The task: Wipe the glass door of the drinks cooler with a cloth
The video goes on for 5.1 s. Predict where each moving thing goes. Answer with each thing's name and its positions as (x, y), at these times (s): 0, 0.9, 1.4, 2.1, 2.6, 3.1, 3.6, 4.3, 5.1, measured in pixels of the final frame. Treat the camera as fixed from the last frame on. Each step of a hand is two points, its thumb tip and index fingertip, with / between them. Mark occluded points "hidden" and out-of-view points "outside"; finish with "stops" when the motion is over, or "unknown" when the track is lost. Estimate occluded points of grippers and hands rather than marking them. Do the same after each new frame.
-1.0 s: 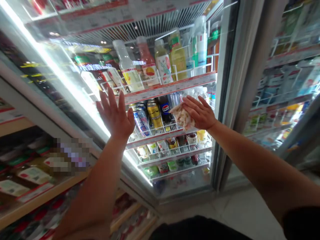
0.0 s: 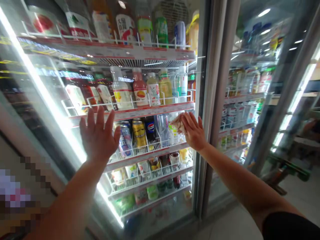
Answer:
small pale patterned cloth: (180, 123) (182, 117) (174, 114) (143, 113) (116, 120) (120, 127) (119, 146) (116, 157) (106, 161)
left hand: (121, 129)/(112, 111) (120, 129)/(113, 112) (120, 129)/(113, 112) (119, 129)/(113, 113) (120, 136)/(110, 118) (121, 135)/(120, 123) (120, 152)/(118, 144) (124, 163)/(126, 153) (116, 169)/(119, 159)
right hand: (186, 128)/(183, 117) (187, 123)/(186, 113) (180, 121)/(179, 110) (152, 120)/(147, 106) (127, 127)/(115, 117) (168, 125)/(163, 114) (179, 127)/(175, 118) stops

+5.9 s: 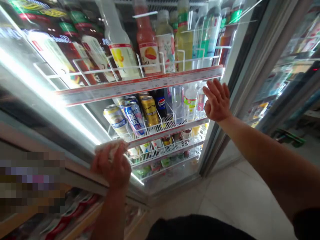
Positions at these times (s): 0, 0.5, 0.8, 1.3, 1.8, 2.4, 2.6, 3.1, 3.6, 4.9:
small pale patterned cloth: (109, 148) (107, 156) (109, 156) (138, 141) (168, 133) (170, 120) (190, 127) (186, 122) (185, 119) (179, 114)
left hand: (124, 154)/(125, 147) (121, 159)/(121, 153) (123, 158)/(122, 152) (149, 145)/(144, 138) (174, 134)/(174, 126) (176, 128)/(175, 115) (188, 131)/(192, 122) (187, 128)/(193, 119) (187, 125)/(196, 116) (181, 122)/(190, 112)
right hand: (207, 102)/(200, 87) (205, 100)/(200, 86) (206, 100)/(200, 86) (207, 105)/(208, 93) (211, 115)/(213, 104) (208, 116)/(211, 104) (208, 116)/(212, 106) (208, 118)/(211, 108) stops

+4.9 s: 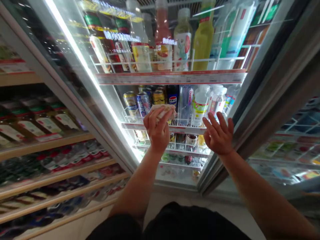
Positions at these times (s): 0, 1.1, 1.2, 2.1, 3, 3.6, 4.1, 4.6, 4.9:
small pale patterned cloth: (162, 112) (171, 129) (169, 127) (152, 126) (135, 138) (135, 132) (134, 127) (164, 140) (172, 138)
left hand: (165, 121)/(173, 113) (170, 131)/(177, 125) (170, 129)/(177, 125) (153, 129)/(158, 124) (134, 137)/(137, 133) unknown
right hand: (206, 130)/(204, 119) (206, 130)/(203, 120) (206, 131)/(204, 120) (206, 131)/(203, 120) (205, 131)/(203, 121) (205, 131)/(203, 121) (206, 131)/(203, 121) (176, 152)/(167, 145) (179, 148)/(172, 143)

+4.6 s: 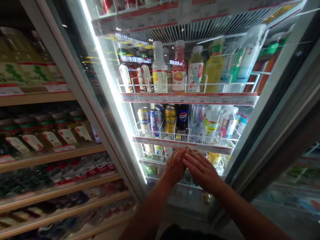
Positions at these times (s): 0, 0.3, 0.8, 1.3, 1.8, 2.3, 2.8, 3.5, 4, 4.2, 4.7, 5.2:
small pale patterned cloth: (179, 157) (186, 155) (199, 158) (202, 145) (192, 131) (179, 139) (167, 137) (158, 134) (137, 91) (119, 100) (108, 79) outside
left hand: (185, 161)/(186, 152) (159, 153)/(155, 145) (159, 153)/(155, 145) (159, 153)/(156, 145) (159, 155)/(157, 145) (138, 139)/(131, 129) (139, 139)/(132, 129) (140, 140)/(134, 130) (140, 139)/(134, 129) stops
right hand: (192, 171)/(183, 163) (194, 167)/(186, 160) (204, 165)/(200, 161) (201, 151)/(202, 142) (191, 137)/(189, 127) (183, 141)/(177, 131) (171, 142)/(164, 132) (165, 138)/(155, 129) (143, 99)/(127, 85) (128, 105)/(116, 98) (117, 83)/(106, 80) outside

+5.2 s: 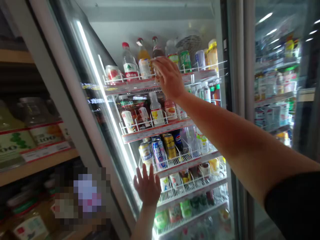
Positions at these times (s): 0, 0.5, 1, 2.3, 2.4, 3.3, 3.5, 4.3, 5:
small pale patterned cloth: (157, 71) (152, 83) (158, 90) (185, 88) (185, 88) (200, 88) (213, 92) (205, 99) (185, 87)
left hand: (155, 173)/(152, 165) (135, 121)/(134, 105) (143, 102)/(136, 86) stops
right hand: (160, 74)/(149, 65) (156, 86)/(144, 74) (167, 96)/(154, 91) (186, 89)/(179, 80) (185, 92)/(179, 81) (201, 93)/(194, 83) (216, 96)/(213, 84) (206, 99)/(203, 88) (187, 91)/(179, 80)

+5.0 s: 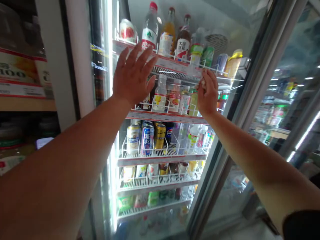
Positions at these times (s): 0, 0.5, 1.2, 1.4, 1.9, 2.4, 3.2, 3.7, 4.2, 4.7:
small pale patterned cloth: (202, 83) (180, 83) (184, 66) (176, 75) (190, 71) (191, 76) (184, 75) (189, 76) (194, 77) (176, 97)
left hand: (156, 79)/(157, 59) (156, 79)/(157, 58) (154, 79)/(158, 59) (154, 80)/(159, 59) (155, 79)/(158, 59) (154, 79)/(157, 60) (156, 80)/(158, 60) (153, 80)/(156, 60) (148, 95)/(152, 75) (144, 109)/(146, 90)
right hand: (203, 88)/(201, 73) (184, 82)/(178, 66) (184, 73)/(176, 57) (179, 77)/(169, 64) (188, 77)/(182, 61) (190, 81)/(185, 63) (184, 79)/(176, 64) (187, 79)/(181, 64) (192, 80)/(188, 65) (179, 100)/(171, 86)

